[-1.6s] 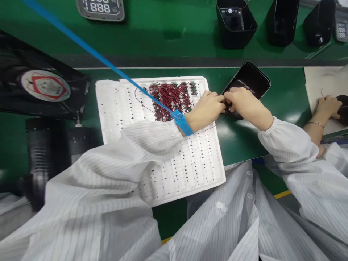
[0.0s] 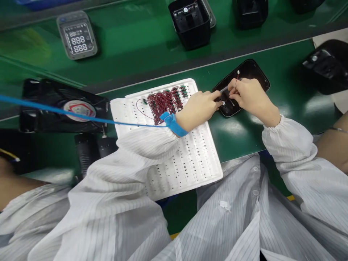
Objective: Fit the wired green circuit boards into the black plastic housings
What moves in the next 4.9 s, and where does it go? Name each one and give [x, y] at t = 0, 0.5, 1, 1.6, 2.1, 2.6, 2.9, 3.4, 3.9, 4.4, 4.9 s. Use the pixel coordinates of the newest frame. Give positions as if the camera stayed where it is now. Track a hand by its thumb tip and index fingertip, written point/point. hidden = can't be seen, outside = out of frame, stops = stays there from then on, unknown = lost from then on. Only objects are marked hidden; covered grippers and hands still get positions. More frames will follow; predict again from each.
black plastic housing: [241, 86] [240, 90] [237, 93] [249, 87] [286, 66] outside stops
black plastic housing: [250, 12] [250, 12] [250, 12] [250, 12] [250, 12] [250, 12] outside [187, 3] [178, 33] [245, 83] [249, 73]
wired green circuit board: [223, 104] [225, 105] [226, 106] [239, 96] [271, 69] hidden hidden hidden hidden hidden hidden
left hand: [218, 106]/[221, 105] [216, 108]/[223, 107] [216, 111]/[226, 107] [231, 101]/[239, 97] [224, 115]/[233, 107] [182, 105]/[189, 102] [185, 96]/[190, 96] [188, 97]/[193, 96] [185, 99]/[192, 97] [182, 90]/[190, 84] [169, 72]/[180, 69]
right hand: [234, 94]/[226, 93] [233, 94]/[225, 89] [238, 89]/[228, 90] [256, 103]/[253, 103] [272, 89]/[264, 81] [211, 61]/[207, 47] [219, 20]/[218, 16] [208, 28]/[209, 37] [199, 63]/[200, 58] [246, 115]/[248, 119] [240, 114]/[241, 106]

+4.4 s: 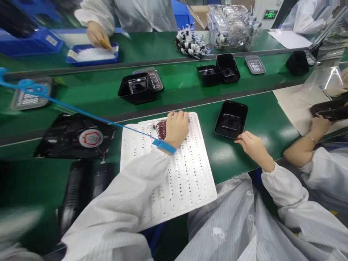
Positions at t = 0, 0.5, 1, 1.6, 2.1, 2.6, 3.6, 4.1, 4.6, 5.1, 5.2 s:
black plastic housing: [231, 120] [233, 114] [233, 114] [233, 114] [230, 114] [229, 112] [227, 111] [233, 112] stops
wired green circuit board: hidden [186, 109] [231, 138] [231, 130] [228, 126] [223, 126] [223, 127] [233, 132] stops
left hand: [184, 122]/[190, 118] [177, 111]/[185, 109] [224, 137]/[224, 138] [230, 134]/[234, 129] [213, 120]/[218, 121] [219, 131]/[221, 129] [220, 131]/[222, 131] [224, 138]/[232, 138] stops
right hand: [235, 140]/[237, 143] [230, 139]/[231, 133] [231, 139]/[226, 137] [226, 132]/[223, 131] [229, 124]/[228, 125] [226, 124]/[223, 126] [226, 125]/[227, 120] [232, 129]/[238, 131] [231, 128]/[237, 132] [237, 130]/[239, 133] [236, 130]/[239, 132]

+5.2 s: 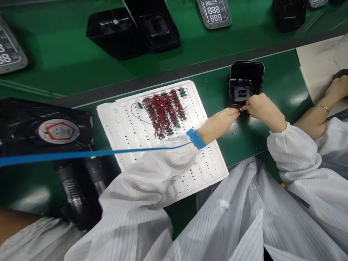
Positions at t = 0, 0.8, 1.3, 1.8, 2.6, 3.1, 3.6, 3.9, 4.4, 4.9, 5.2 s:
black plastic housing: [246, 86] [247, 86] [249, 88] [270, 69] outside stops
black plastic housing: [156, 25] [156, 25] [156, 25] [156, 25] [111, 31] [221, 79] [243, 103] stops
wired green circuit board: hidden hidden hidden hidden hidden hidden hidden hidden [239, 129] [240, 129] [233, 124]
left hand: [232, 118]/[240, 115] [238, 112]/[240, 110] [243, 106]/[242, 108] unknown
right hand: [245, 107]/[247, 109] [249, 107]/[245, 110] [257, 101]/[258, 103] [271, 86]/[269, 86] [269, 84]/[265, 91] [266, 88]/[254, 84] [262, 104]/[261, 91] [269, 105]/[272, 92] [235, 136]/[230, 127] [243, 125]/[243, 125] [236, 120]/[236, 123]

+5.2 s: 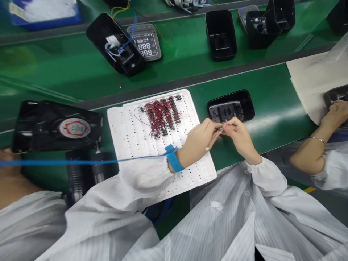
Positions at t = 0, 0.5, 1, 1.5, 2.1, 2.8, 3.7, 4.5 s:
wired green circuit board: [221, 128] [217, 120] [215, 114] stops
left hand: [221, 131]/[220, 129] [217, 122]/[215, 124] [216, 116]/[215, 119] [215, 123]/[213, 112] [217, 123]/[214, 115] [217, 123]/[214, 116] [217, 124]/[215, 117] [218, 124]/[217, 115]
right hand: [221, 125]/[224, 128] [220, 120]/[216, 121] [218, 116]/[214, 113] [217, 112]/[216, 117] [216, 115]/[216, 119] [214, 116]/[216, 117] [212, 117]/[214, 119] [217, 113]/[215, 118]

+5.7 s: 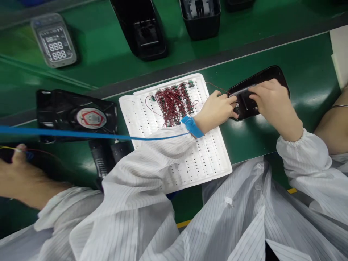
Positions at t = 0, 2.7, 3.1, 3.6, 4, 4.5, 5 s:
black plastic housing: [258, 92] [306, 76] outside stops
black plastic housing: [141, 29] [256, 100] [255, 101] [253, 99] [253, 100] [257, 100] [257, 100]
wired green circuit board: hidden hidden hidden [193, 83] [216, 99] [252, 124] [244, 118]
left hand: [236, 114]/[233, 109] [240, 121]/[251, 119] [200, 93]/[205, 90] [197, 78]/[194, 88] unknown
right hand: [251, 94]/[245, 96] outside/[316, 66] [276, 102]/[268, 90] [252, 121]/[239, 118] [251, 120]/[240, 119] [249, 126]/[241, 123] [251, 119]/[249, 121]

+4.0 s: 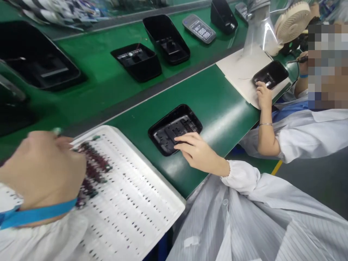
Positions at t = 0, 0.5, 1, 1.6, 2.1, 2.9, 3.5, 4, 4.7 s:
black plastic housing: [175, 130] [177, 129] [177, 129] [177, 129] [177, 129] [177, 129] [177, 129] [194, 109] [195, 111]
black plastic housing: [37, 57] [37, 57] [37, 57] [37, 57] outside [74, 165] [88, 160] stops
wired green circuit board: [126, 149] [169, 159] [163, 155] [156, 151] [169, 135] [185, 112] [185, 122] [187, 121] [190, 121]
right hand: [181, 148]/[171, 152] [168, 162]/[160, 162] [167, 154]/[169, 155] [155, 149]/[160, 151] [170, 130]/[173, 134] [186, 110]/[188, 112] [185, 120]/[187, 125] [188, 120]/[190, 120] [189, 119]/[191, 120]

